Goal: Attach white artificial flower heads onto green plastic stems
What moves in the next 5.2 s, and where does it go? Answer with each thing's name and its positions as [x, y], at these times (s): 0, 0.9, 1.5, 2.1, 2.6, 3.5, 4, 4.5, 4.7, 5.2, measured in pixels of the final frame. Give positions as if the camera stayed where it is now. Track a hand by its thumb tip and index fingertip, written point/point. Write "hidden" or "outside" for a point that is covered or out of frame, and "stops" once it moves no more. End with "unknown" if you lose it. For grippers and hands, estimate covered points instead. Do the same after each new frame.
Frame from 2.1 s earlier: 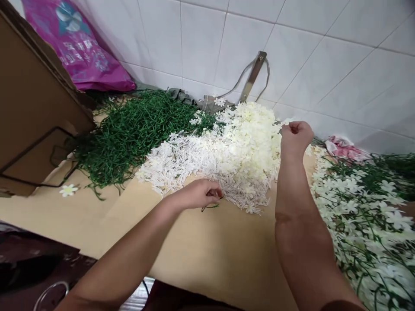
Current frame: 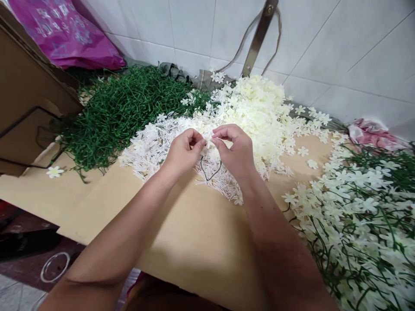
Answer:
forked green plastic stem: [209, 176] [209, 176] [209, 176] [211, 175] [190, 156] [183, 168] [184, 168] [183, 169] [182, 172] [182, 174]
white artificial flower head: [207, 140] [203, 143] [205, 144] [216, 142] [200, 148] [200, 151] [199, 153] [200, 155] [201, 157] [200, 161]
thin white flower stamen: [216, 136] [212, 143] [214, 141] [222, 138] [206, 146] [206, 148] [205, 152] [205, 154] [206, 157] [205, 159]
left hand: [204, 141]/[201, 142] [205, 140]/[200, 140] [209, 139]/[204, 144] [207, 159]/[202, 164] [196, 152]/[199, 153] [200, 152]/[198, 157] [198, 152]/[195, 158] [199, 155]/[195, 160] [199, 157]/[196, 163] [199, 162]/[195, 167]
right hand: [215, 139]/[215, 141] [211, 142]/[211, 144] [205, 142]/[209, 140] [213, 141]/[219, 140] [197, 150]/[203, 148] [198, 151]/[206, 151] [195, 155]/[203, 155] [195, 159]/[204, 158] [197, 161]/[205, 160] [194, 166]/[205, 164]

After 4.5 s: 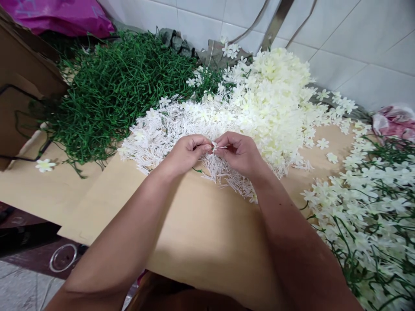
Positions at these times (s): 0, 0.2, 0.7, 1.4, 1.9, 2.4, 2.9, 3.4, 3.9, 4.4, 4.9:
forked green plastic stem: [196, 165] [195, 168] [194, 171] [196, 171] [194, 170] [195, 168] [202, 170] [206, 155] [186, 133] [199, 198] [194, 201]
white artificial flower head: [214, 148] [215, 150] [214, 154] [215, 155] [216, 153] [214, 151] [220, 149] [219, 144] [220, 181] [222, 218] [220, 215]
thin white flower stamen: [221, 147] [221, 150] [220, 153] [221, 153] [221, 150] [220, 149] [226, 148] [225, 144] [226, 183] [227, 220] [226, 214]
left hand: [212, 147]/[208, 154] [213, 150]/[209, 156] [213, 156]/[208, 161] [215, 155]/[209, 161] [214, 154]/[209, 160] [215, 154]/[208, 160] [218, 150]/[212, 158] [218, 140]/[211, 150] [202, 145]/[202, 155] [213, 202]/[213, 202] [206, 197]/[200, 195]
right hand: [209, 152]/[219, 152] [211, 155]/[220, 154] [208, 161]/[219, 157] [209, 160]/[222, 157] [211, 157]/[222, 155] [209, 156]/[222, 154] [214, 155]/[225, 152] [214, 150]/[228, 147] [239, 166]/[240, 161] [218, 156]/[214, 151] [219, 116]/[216, 117]

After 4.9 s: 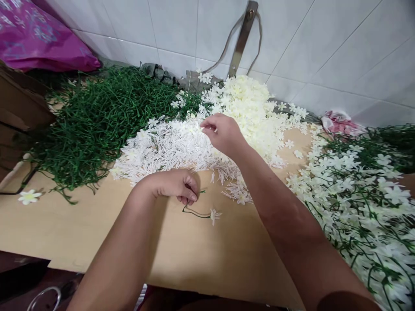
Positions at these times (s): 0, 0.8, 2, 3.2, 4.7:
forked green plastic stem: [189, 208] [194, 184] [194, 184] [194, 184] [191, 169]
white artificial flower head: [214, 216] [207, 202] [207, 202] [207, 202] [206, 176]
thin white flower stamen: [219, 215] [211, 206] [211, 206] [211, 206] [211, 177]
white artificial flower head: hidden [198, 155] [188, 148] [195, 147] [208, 153]
thin white flower stamen: [204, 127] [203, 153] [212, 141] [202, 147] [211, 151]
left hand: [199, 202]/[194, 201] [203, 151]/[199, 157] [190, 151]/[190, 148] [194, 151]/[194, 145] [194, 154]/[196, 150]
right hand: [202, 131]/[200, 132] [205, 151]/[199, 154] [211, 142]/[211, 142] [199, 148]/[199, 150] [204, 148]/[208, 146]

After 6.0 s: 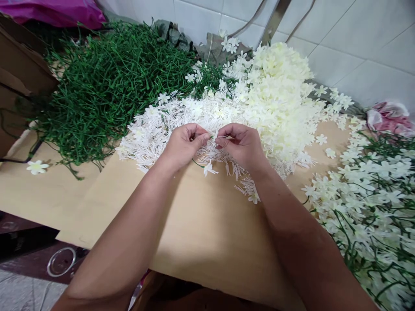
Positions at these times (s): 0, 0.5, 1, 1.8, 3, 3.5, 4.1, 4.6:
forked green plastic stem: [196, 159] [197, 155] [196, 157] [198, 160] [206, 159] [378, 176] hidden hidden
white artificial flower head: [208, 168] [210, 162] [208, 166] [209, 170] [222, 162] [338, 196] hidden hidden
white artificial flower head: [215, 139] [214, 141] [215, 139] [212, 143] [214, 142] [395, 134] hidden hidden
left hand: [209, 136]/[206, 139] [210, 136]/[205, 139] [211, 137]/[207, 141] [211, 144]/[207, 144] [213, 139]/[207, 149] [218, 128]/[214, 148] [218, 142]/[215, 153] [219, 140]/[219, 150]
right hand: [214, 140]/[218, 140] [211, 143]/[217, 142] [213, 141]/[219, 143] [206, 146]/[215, 146] [207, 143]/[216, 143] [284, 128]/[280, 129] [234, 90]/[228, 87] [260, 62]/[254, 62]

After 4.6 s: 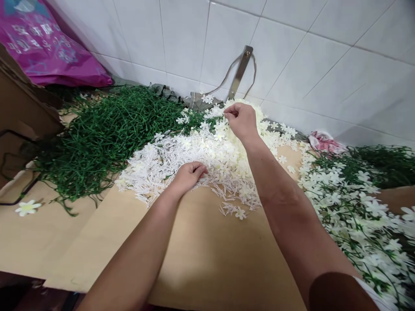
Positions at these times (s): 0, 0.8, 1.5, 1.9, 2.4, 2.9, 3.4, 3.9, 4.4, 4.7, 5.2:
forked green plastic stem: [224, 115] [256, 82] [246, 124] [201, 180] [149, 171] [141, 190] [200, 216] [203, 221] [201, 199] [199, 195] [200, 193]
forked green plastic stem: hidden [245, 110] [244, 127] stops
thin white flower stamen: hidden hidden hidden hidden hidden hidden hidden [214, 176] [218, 161] [214, 165] [208, 168]
left hand: [207, 167]/[207, 174] [207, 168]/[208, 171] [209, 162]/[210, 167] [206, 162]/[205, 162] [165, 139]/[163, 147] [164, 161]/[157, 165] [220, 196]/[214, 196] [223, 200]/[217, 202] [215, 179]/[208, 181] [210, 173]/[204, 174] [208, 172]/[203, 172]
right hand: [228, 115]/[224, 115] [275, 76]/[273, 77] [253, 113]/[253, 111] [224, 179]/[221, 182] [186, 209]/[175, 217] [157, 172]/[155, 175] [218, 185]/[222, 186] [214, 179]/[214, 181] [214, 165]/[219, 165] [213, 164]/[215, 169] [212, 167]/[211, 171]

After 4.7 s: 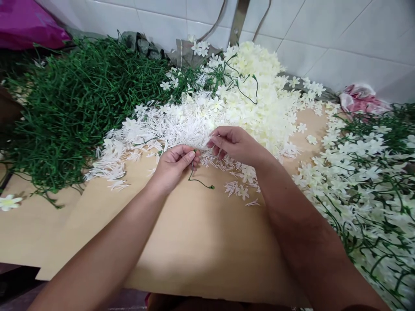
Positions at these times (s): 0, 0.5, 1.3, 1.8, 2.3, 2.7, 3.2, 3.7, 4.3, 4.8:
forked green plastic stem: [193, 179] [194, 176] [198, 189] [198, 189] [198, 189] [198, 189] [198, 189] [200, 190] [168, 150] [180, 167]
thin white flower stamen: [210, 142] [203, 145] [228, 134] [213, 145] [211, 145] [211, 143] [210, 140] [235, 125] [193, 165] [212, 145]
white artificial flower head: hidden hidden hidden [204, 145] [204, 144] [203, 142] [203, 139] [229, 127] [187, 169] [207, 148]
left hand: [202, 154]/[197, 154] [200, 152]/[195, 151] [214, 148]/[213, 150] [203, 146]/[198, 147] [212, 145]/[201, 145] [207, 143]/[200, 141] [210, 138]/[199, 143] [208, 163]/[207, 164] [173, 125]/[172, 120] [200, 151]/[200, 154]
right hand: [208, 140]/[211, 147] [207, 144]/[206, 149] [232, 135]/[229, 139] [216, 147]/[214, 148] [209, 147]/[212, 149] [209, 146]/[212, 147] [203, 145]/[205, 138] [221, 129]/[228, 129] [189, 173]/[193, 163] [207, 152]/[210, 147]

